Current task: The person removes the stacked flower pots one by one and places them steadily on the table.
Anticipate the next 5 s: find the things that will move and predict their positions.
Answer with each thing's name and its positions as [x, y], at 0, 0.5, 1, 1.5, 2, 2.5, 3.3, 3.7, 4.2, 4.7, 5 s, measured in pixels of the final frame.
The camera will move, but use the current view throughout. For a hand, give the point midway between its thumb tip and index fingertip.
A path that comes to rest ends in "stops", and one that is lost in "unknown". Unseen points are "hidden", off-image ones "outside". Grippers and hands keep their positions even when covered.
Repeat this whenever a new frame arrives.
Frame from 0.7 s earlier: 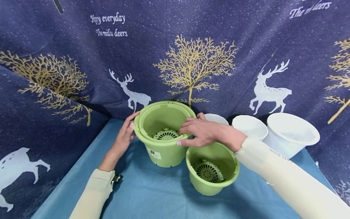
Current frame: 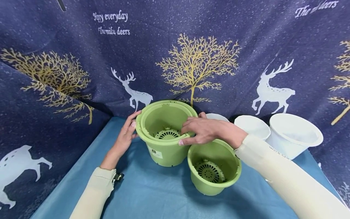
right hand: [180, 142] [181, 141] [182, 141] [183, 141] [183, 140] [184, 138] [183, 134] stops

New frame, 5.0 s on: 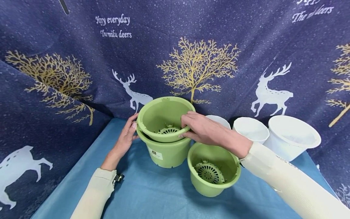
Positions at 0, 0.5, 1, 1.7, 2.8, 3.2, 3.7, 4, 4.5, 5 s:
medium green plastic flower pot: [166, 121] [167, 119] [168, 117] [170, 112] [182, 103] [192, 104] [207, 106] [221, 108] [236, 114] hidden
right hand: [182, 134] [184, 128] [185, 122] [187, 117] [209, 107] [220, 110] [241, 118] [256, 124] [276, 131] unknown

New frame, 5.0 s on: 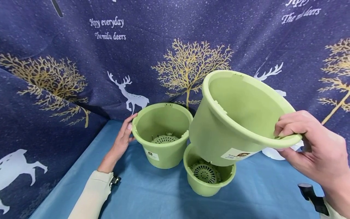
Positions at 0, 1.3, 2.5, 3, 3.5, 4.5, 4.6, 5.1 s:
medium green plastic flower pot: hidden hidden hidden [285, 151] [281, 154] [273, 160] [272, 160] [267, 165]

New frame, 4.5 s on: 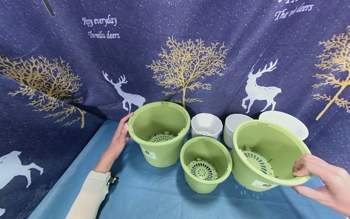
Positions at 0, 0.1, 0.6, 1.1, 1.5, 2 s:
medium green plastic flower pot: [267, 156] [267, 156] [261, 161] [262, 162] [265, 163] [265, 163]
right hand: [295, 182] [293, 182] [286, 185] [286, 185] [286, 184] [289, 184]

